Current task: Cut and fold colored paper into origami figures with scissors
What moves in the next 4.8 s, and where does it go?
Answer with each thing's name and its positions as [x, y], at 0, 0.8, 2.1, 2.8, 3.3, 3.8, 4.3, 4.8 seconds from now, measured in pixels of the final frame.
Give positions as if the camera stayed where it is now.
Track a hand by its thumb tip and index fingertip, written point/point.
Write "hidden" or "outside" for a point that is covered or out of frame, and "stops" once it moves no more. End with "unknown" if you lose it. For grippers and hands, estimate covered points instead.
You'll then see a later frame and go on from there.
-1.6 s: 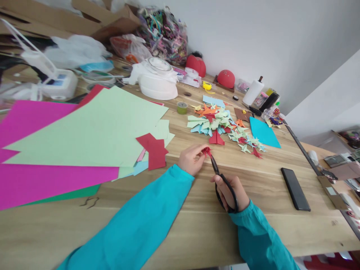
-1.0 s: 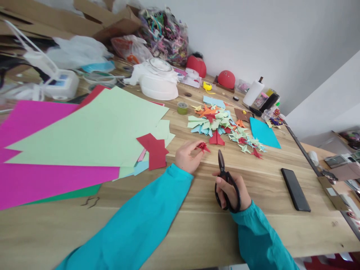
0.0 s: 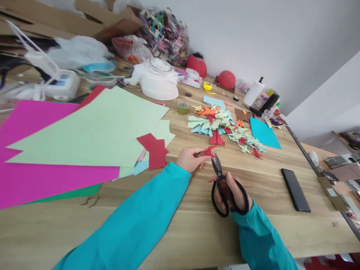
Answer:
right hand: [227, 171]/[206, 180] [226, 170]/[206, 179] [220, 175]/[205, 182] [222, 176]/[206, 183] [222, 175]/[207, 185] stops

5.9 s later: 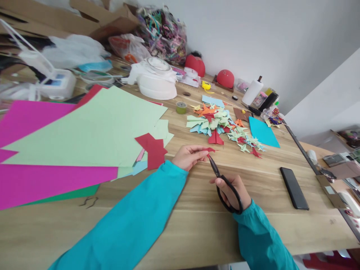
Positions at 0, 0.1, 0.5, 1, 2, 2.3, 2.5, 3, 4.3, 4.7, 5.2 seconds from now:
black scissors: [222, 182] [222, 182] [222, 181] [225, 174] [241, 167] stops
small red folded paper figure: [209, 151] [209, 151] [209, 150] [198, 141] [210, 151] [211, 152] [211, 152] [212, 154] [218, 167] stops
left hand: [210, 153]/[210, 149] [210, 153]/[210, 149] [210, 152]/[210, 148] [200, 140]/[197, 141] [211, 155]/[210, 151] [213, 155]/[211, 152] [212, 155]/[211, 152] [214, 157]/[212, 154] [222, 176]/[222, 167] [223, 172]/[220, 167] [222, 171]/[220, 169]
right hand: [213, 178]/[216, 192] [213, 178]/[216, 192] [213, 177]/[213, 187] [218, 174]/[223, 164] [213, 174]/[216, 157] [210, 177]/[213, 158] [209, 178]/[213, 159] [215, 172]/[214, 165] [221, 169]/[222, 166] [219, 170]/[219, 168] [220, 170]/[218, 171]

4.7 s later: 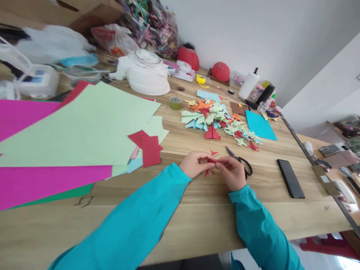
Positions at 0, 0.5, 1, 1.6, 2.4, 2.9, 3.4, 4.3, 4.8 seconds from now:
left hand: [220, 166]/[216, 162] [219, 165]/[217, 163] [215, 162]/[213, 166] [214, 164]/[212, 170] [216, 161]/[214, 167] [216, 165]/[215, 171] [216, 166]/[213, 173] stops
right hand: [216, 164]/[216, 162] [217, 164]/[215, 165] [217, 165]/[214, 166] [217, 166]/[213, 165] [220, 162]/[219, 170] [217, 166]/[217, 171] [215, 168]/[219, 173] stops

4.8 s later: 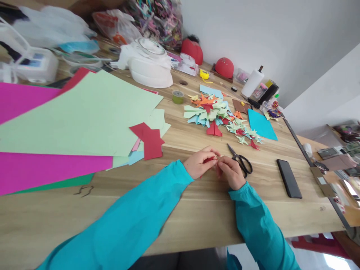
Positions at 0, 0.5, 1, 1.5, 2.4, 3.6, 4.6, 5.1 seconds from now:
left hand: [216, 161]/[213, 168] [215, 163]/[211, 167] [215, 163]/[212, 168] [214, 161]/[213, 166] [216, 158]/[218, 161] [216, 161]/[215, 165] stops
right hand: [218, 162]/[219, 171] [216, 163]/[217, 170] [216, 163]/[215, 167] [216, 164]/[213, 164] [220, 158]/[216, 165] stops

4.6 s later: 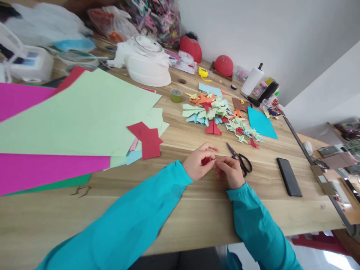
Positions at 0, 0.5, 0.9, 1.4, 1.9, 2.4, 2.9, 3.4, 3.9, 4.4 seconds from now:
small red folded paper figure: [208, 160] [206, 160] [206, 159] [206, 159] [207, 159] [208, 156] [213, 152] [221, 161] [226, 164] [226, 164]
left hand: [215, 161]/[213, 166] [214, 160]/[213, 165] [214, 161]/[212, 165] [214, 159]/[214, 163] [216, 157]/[217, 159] [216, 155]/[216, 156] [215, 154]/[216, 152] [219, 160]/[221, 158] [219, 165]/[220, 162] [221, 164]/[218, 163]
right hand: [216, 162]/[217, 168] [215, 160]/[215, 167] [214, 161]/[215, 167] [216, 160]/[215, 167] [219, 157]/[217, 161] [205, 170]/[207, 169] [220, 155]/[221, 159] [229, 151]/[228, 157] stops

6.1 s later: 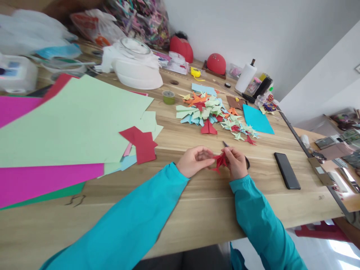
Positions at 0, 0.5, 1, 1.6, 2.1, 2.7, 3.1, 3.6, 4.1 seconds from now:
small red folded paper figure: [221, 160] [217, 162] [218, 160] [215, 157] [208, 154] [209, 157] stops
left hand: [219, 162]/[212, 155] [217, 164]/[225, 159] [216, 162]/[226, 150] [214, 158]/[220, 153] [214, 154]/[214, 149] [217, 160]/[215, 158] stops
right hand: [225, 148]/[222, 152] [221, 150]/[218, 154] [224, 149]/[222, 154] [222, 150]/[220, 150] [213, 158]/[212, 158] [215, 156]/[215, 161] [217, 154]/[217, 158] [213, 158]/[215, 158] [214, 158]/[214, 159]

